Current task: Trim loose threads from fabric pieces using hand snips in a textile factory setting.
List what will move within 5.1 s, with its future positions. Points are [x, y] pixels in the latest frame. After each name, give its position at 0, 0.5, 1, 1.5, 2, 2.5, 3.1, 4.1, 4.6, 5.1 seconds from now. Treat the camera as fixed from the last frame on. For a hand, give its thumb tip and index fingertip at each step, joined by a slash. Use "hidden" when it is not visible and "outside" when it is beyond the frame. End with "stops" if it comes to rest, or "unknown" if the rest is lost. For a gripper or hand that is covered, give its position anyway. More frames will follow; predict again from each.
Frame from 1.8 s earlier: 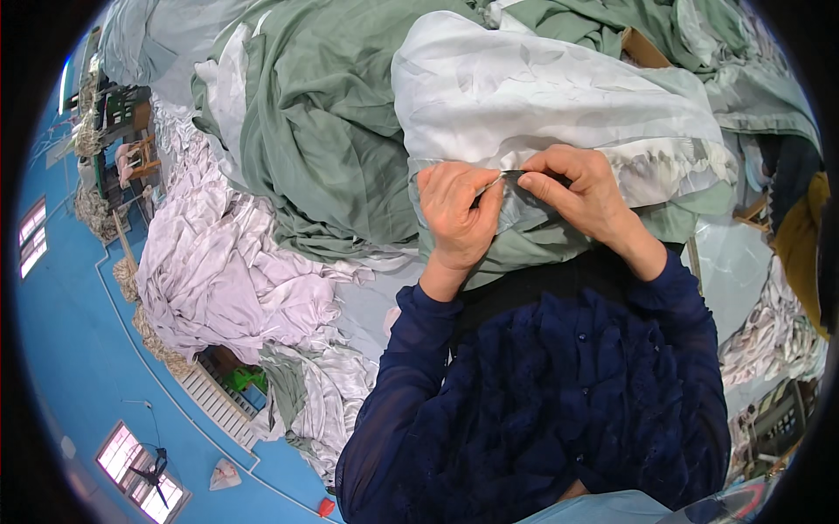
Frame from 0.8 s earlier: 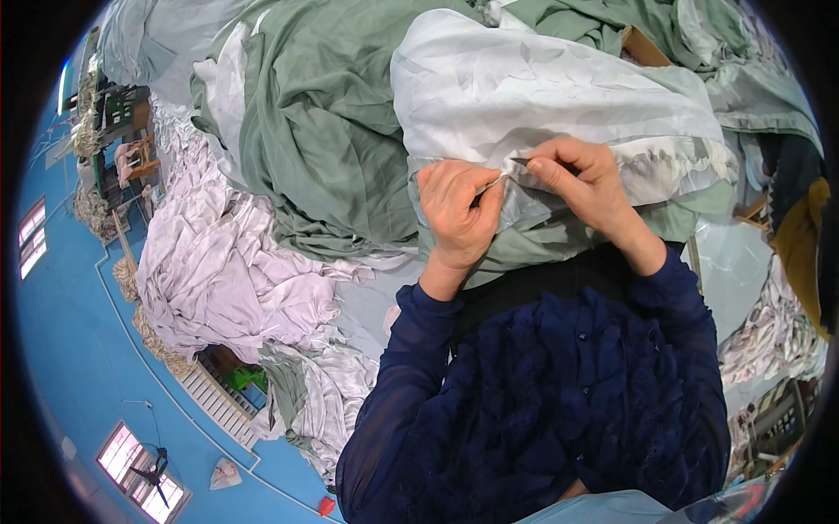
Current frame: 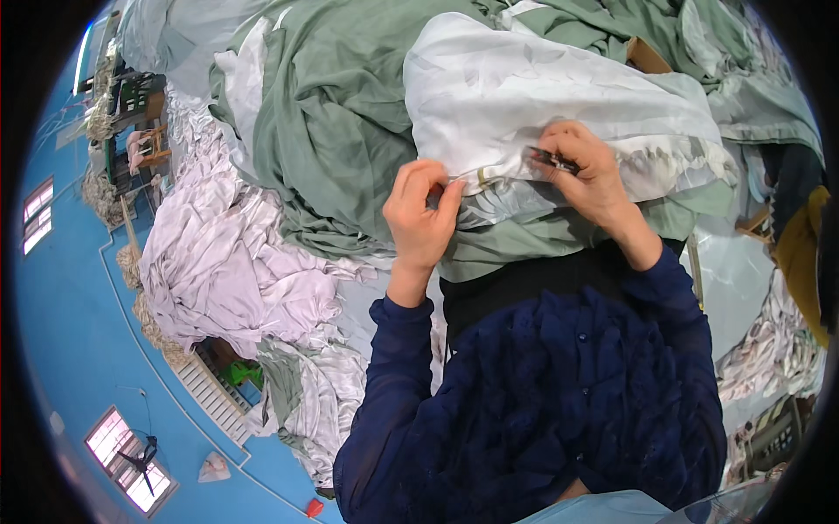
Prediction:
white leaf-patterned fabric: [551, 111] [551, 103] [535, 86] [527, 89] [519, 87] [514, 88] [514, 89] [522, 89] [525, 90] [529, 91]
black thread snips: [552, 160] [551, 160] [529, 115] [480, 129] [463, 137] [491, 129] [476, 136] [496, 133] [514, 124] [484, 139]
left hand: [464, 189]/[448, 182] [489, 191]/[483, 175] [451, 155]/[451, 165] [443, 130]/[447, 137] [437, 129]/[444, 134] [439, 131]/[446, 135] [441, 131]/[446, 136] [455, 141]/[460, 138] stops
right hand: [544, 165]/[540, 153] [539, 175]/[548, 162] [513, 126]/[523, 119] [470, 136]/[469, 129] [464, 142]/[461, 128] [482, 135]/[485, 131] [474, 139]/[479, 131] [482, 140]/[491, 137] [493, 132]/[498, 136] [476, 148]/[480, 144]

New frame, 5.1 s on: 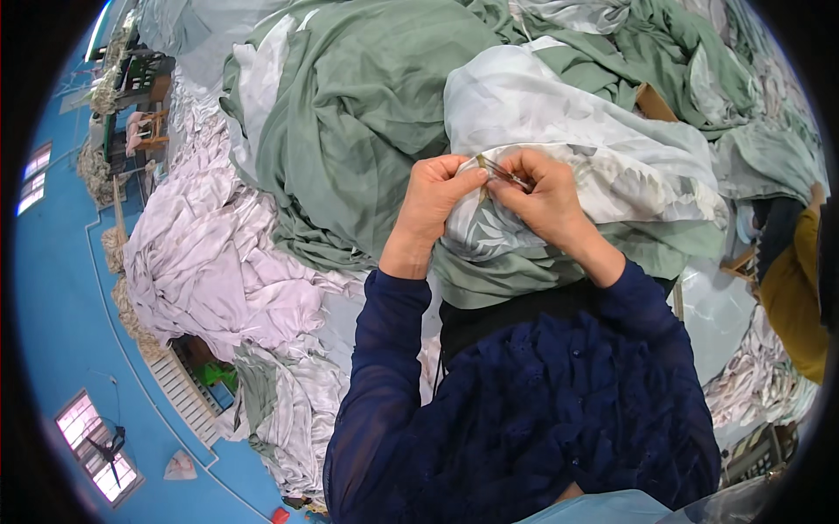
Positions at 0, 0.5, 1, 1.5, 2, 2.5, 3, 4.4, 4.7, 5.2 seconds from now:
white leaf-patterned fabric: [553, 135] [552, 136] [552, 137] [553, 138] [554, 136] [543, 127] [543, 132] [565, 165] [573, 169] [578, 188]
black thread snips: [506, 176] [511, 175] [502, 175] [507, 180] [525, 180] [560, 150] [567, 141] [719, 248] [729, 266] [805, 300]
left hand: [483, 172]/[487, 172] [487, 176]/[491, 177] [485, 174]/[489, 175] [483, 174]/[487, 175] [473, 174]/[472, 174] [470, 174]/[471, 175] [466, 174]/[469, 178] [454, 220]/[459, 210] [445, 218]/[445, 214] [340, 199]/[329, 189]
right hand: [497, 184]/[501, 180] [506, 182]/[509, 182] [501, 180]/[505, 180] [499, 180]/[505, 180] [506, 180]/[509, 175] [542, 151]/[547, 150] [563, 145]/[566, 135] [710, 235]/[719, 236] [724, 248]/[728, 251] [803, 284]/[806, 276]

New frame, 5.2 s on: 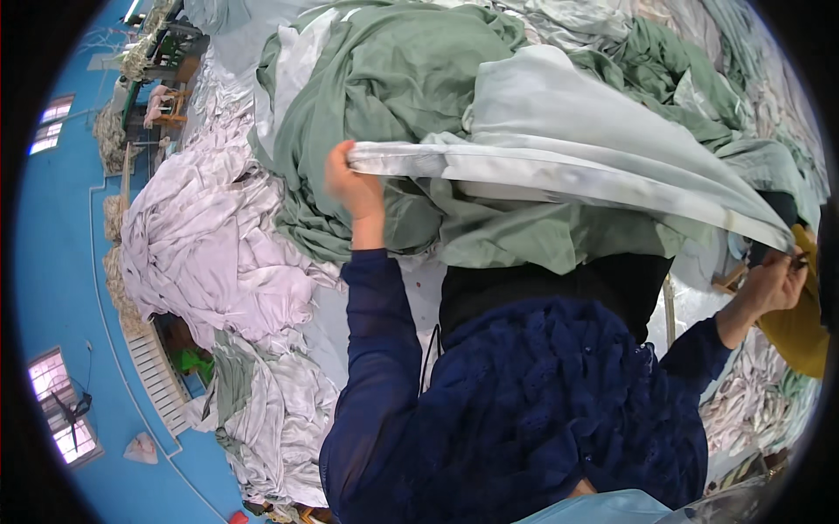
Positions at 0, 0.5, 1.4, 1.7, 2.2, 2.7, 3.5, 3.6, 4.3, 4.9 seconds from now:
black thread snips: [797, 262] [766, 242] [639, 192] [542, 179] [561, 173] [561, 179] [535, 194] [536, 194] [532, 192] [569, 196]
left hand: [358, 155]/[352, 143] [396, 158]/[379, 141] [399, 179]/[398, 159] [419, 193]/[426, 171] [520, 188]/[516, 179] [535, 184]/[534, 174] [516, 193]/[513, 194] [516, 193]/[513, 195] [520, 194]/[518, 198] [440, 201]/[436, 204]
right hand: [793, 246]/[795, 238] [759, 237]/[758, 241] [640, 181]/[632, 174] [531, 185]/[529, 166] [541, 175]/[549, 180] [542, 180]/[551, 182] [551, 209]/[548, 183] [551, 209]/[547, 184] [557, 211]/[545, 184] [564, 210]/[572, 176]

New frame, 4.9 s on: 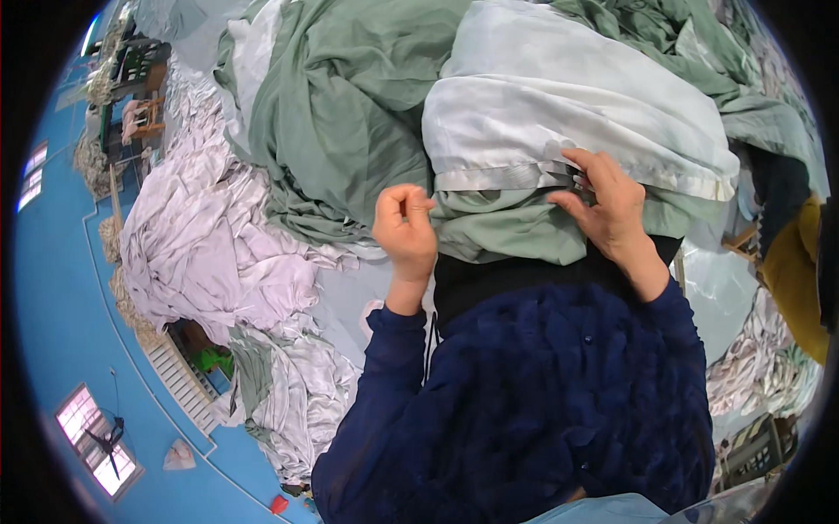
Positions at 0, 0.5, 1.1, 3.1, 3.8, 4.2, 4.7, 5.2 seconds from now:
white leaf-patterned fabric: [566, 107] [564, 107] [572, 106] [602, 111] [581, 104] [563, 105] [557, 103] [572, 107]
black thread snips: [566, 177] [555, 174] [544, 181] [578, 178] [704, 196] [703, 187] [718, 185] [739, 184]
left hand: [420, 190]/[416, 194] [484, 176]/[470, 158] [500, 177]/[491, 179] [472, 187]/[456, 157] [429, 147]/[401, 127] [422, 159]/[394, 137] [408, 166]/[394, 141] [433, 181]/[431, 157]
right hand: [562, 192]/[569, 154] [553, 184]/[552, 157] [546, 193]/[545, 166] [588, 190]/[591, 163] [698, 190]/[702, 171] [698, 178]/[700, 170] [712, 176]/[714, 168] [736, 173]/[737, 167]

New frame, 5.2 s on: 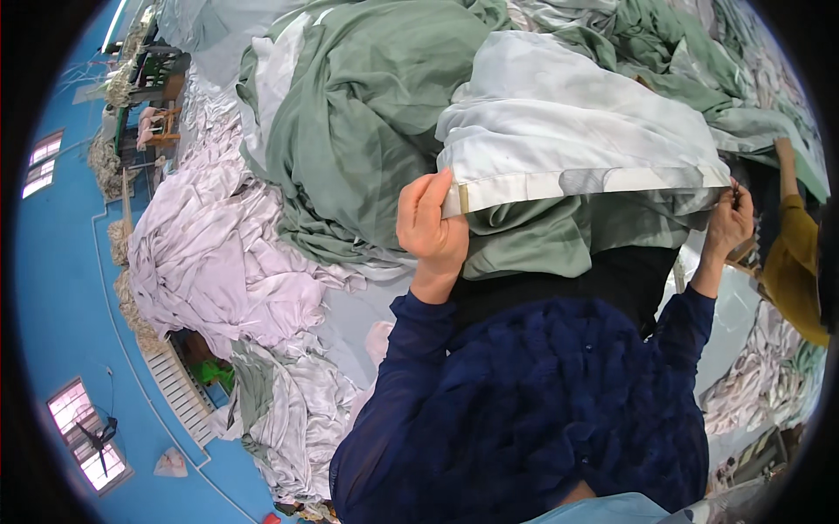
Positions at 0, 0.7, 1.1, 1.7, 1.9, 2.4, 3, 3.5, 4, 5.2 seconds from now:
black thread snips: [734, 195] [535, 200] [559, 199] [555, 214] [561, 216] [579, 195] [589, 196] [575, 212] [588, 196] [588, 187]
left hand: [447, 194]/[447, 170] [463, 216]/[467, 191] [532, 221]/[552, 218] [530, 216]/[533, 209] [538, 221]/[542, 216] [541, 218]/[546, 214] stops
right hand: [730, 185]/[732, 179] [538, 203]/[534, 183] [558, 196]/[556, 182] [541, 220]/[537, 195] [549, 219]/[549, 205] [563, 194]/[567, 197] [580, 208]/[583, 204] [561, 212]/[562, 204] [581, 195]/[586, 192] [566, 201]/[562, 203]

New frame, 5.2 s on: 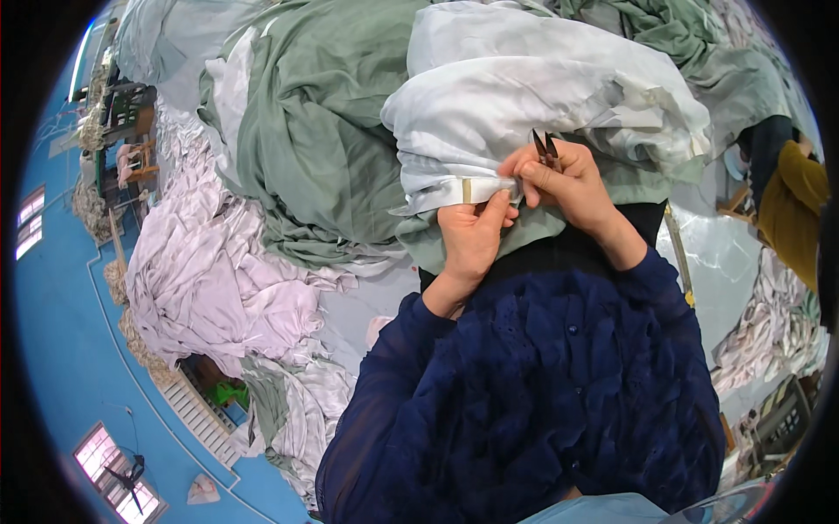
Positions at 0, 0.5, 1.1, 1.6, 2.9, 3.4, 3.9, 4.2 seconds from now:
black thread snips: [545, 149] [507, 181] [511, 174] [557, 153] [544, 170] [541, 160] [545, 161] [540, 181]
right hand: [523, 168]/[519, 170] [504, 188]/[504, 177] [503, 179]/[500, 175] [537, 165]/[540, 164] [540, 174]/[543, 166] [530, 176]/[537, 184] [532, 180]/[525, 170] [524, 186]/[529, 176]

